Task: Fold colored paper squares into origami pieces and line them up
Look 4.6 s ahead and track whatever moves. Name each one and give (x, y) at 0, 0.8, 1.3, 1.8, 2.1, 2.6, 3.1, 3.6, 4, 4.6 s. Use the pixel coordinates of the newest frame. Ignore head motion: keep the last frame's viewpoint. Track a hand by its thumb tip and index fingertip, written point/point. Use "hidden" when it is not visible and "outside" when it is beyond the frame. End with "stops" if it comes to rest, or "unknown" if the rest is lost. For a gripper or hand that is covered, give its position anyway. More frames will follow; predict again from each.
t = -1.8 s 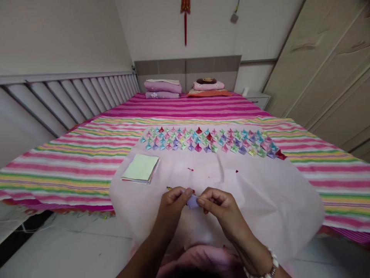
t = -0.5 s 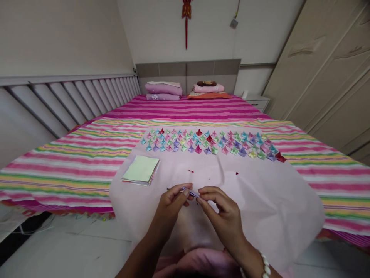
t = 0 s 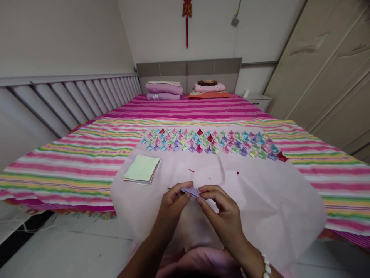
purple origami piece: (191, 192) (197, 196) (201, 200) (198, 195) (197, 200) (197, 202) (197, 196) (198, 199) stops
left hand: (190, 192)/(192, 184) (194, 199)/(193, 178) (196, 199)/(203, 189) (196, 196)/(196, 196) (197, 194)/(193, 190) (198, 194)/(194, 197) (197, 200)/(193, 193) (202, 202)/(198, 199) (200, 201)/(199, 197) (201, 199)/(198, 205)
right hand: (200, 198)/(199, 200) (202, 200)/(193, 193) (203, 193)/(202, 195) (202, 191)/(196, 185) (198, 195)/(197, 196) (198, 194)/(199, 197) (199, 199)/(200, 190) (198, 200)/(199, 197) (201, 199)/(202, 198) (202, 201)/(202, 199)

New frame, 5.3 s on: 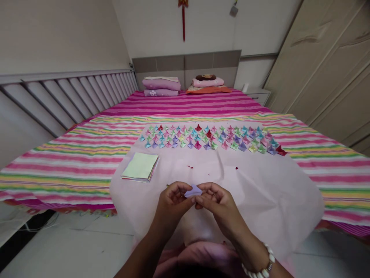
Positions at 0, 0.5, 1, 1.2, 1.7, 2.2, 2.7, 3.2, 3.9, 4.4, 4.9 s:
purple origami piece: (194, 192) (193, 192) (194, 191) (196, 192) (195, 186) (200, 192) (196, 195) (198, 197) (202, 202) (197, 199) (200, 202)
left hand: (197, 197)/(190, 191) (197, 197)/(190, 187) (198, 193)/(193, 201) (194, 191)/(195, 198) (197, 191)/(197, 195) (196, 194)/(200, 207) (194, 194)/(197, 193) (197, 195)/(197, 194) (201, 201)/(194, 203) (202, 202)/(196, 199) (203, 202)/(200, 209)
right hand: (197, 198)/(196, 189) (198, 192)/(198, 197) (199, 190)/(200, 196) (199, 190)/(200, 194) (200, 191)/(200, 192) (197, 196)/(195, 198) (195, 199)/(199, 203) (199, 197)/(200, 195) (201, 198)/(202, 196) (200, 198)/(200, 198) (200, 194)/(204, 204)

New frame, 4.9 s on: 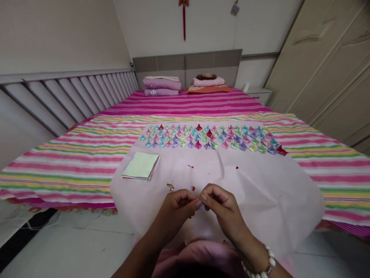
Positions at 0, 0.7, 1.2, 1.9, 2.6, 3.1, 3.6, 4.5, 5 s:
purple origami piece: (201, 202) (201, 200) (201, 186) (195, 175) (194, 175) (193, 176) (193, 175) (194, 177) (189, 169)
left hand: (203, 202)/(200, 208) (198, 192)/(191, 208) (196, 191)/(197, 188) (192, 174)/(195, 174) (191, 174)/(193, 174) (187, 176)/(189, 175) (187, 177)/(192, 175) (189, 182)/(193, 184) (184, 172)/(187, 173)
right hand: (201, 194)/(204, 203) (200, 190)/(207, 199) (203, 179)/(207, 191) (196, 174)/(196, 172) (198, 174)/(196, 175) (200, 175)/(199, 175) (199, 173)/(197, 175) (199, 175)/(195, 174) (204, 171)/(203, 170)

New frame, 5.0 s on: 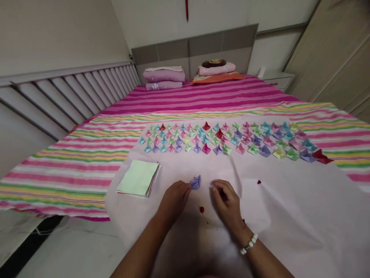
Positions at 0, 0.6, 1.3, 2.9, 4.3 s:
purple origami piece: (195, 183) (147, 151) (140, 149) stops
large pale pink sheet: (230, 181) (230, 181) (230, 181) (230, 181) (219, 183)
left hand: (189, 188)/(193, 188) (143, 156)/(147, 156) (140, 150)/(137, 148) (148, 165)/(149, 161) (125, 160)/(124, 164)
right hand: (215, 188)/(213, 186) (212, 190)/(210, 188) (211, 190)/(208, 188) (211, 189)/(208, 188) (354, 185)/(349, 182)

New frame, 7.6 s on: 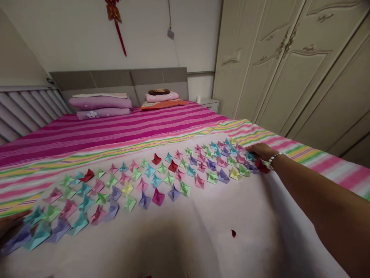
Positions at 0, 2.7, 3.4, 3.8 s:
large pale pink sheet: (179, 251) (185, 235) (192, 261) (192, 261)
right hand: (242, 148)/(244, 149) (255, 146)/(255, 146) outside/(297, 259) outside

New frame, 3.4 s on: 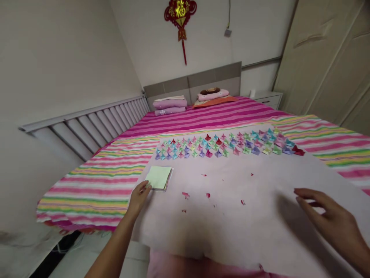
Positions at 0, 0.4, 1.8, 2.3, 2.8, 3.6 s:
stack of colored paper squares: (158, 178) (158, 177) hidden (162, 172) (161, 172) (155, 188)
right hand: (299, 198)/(296, 193) (279, 236)/(272, 227) (272, 251)/(267, 243) (272, 252)/(266, 244) stops

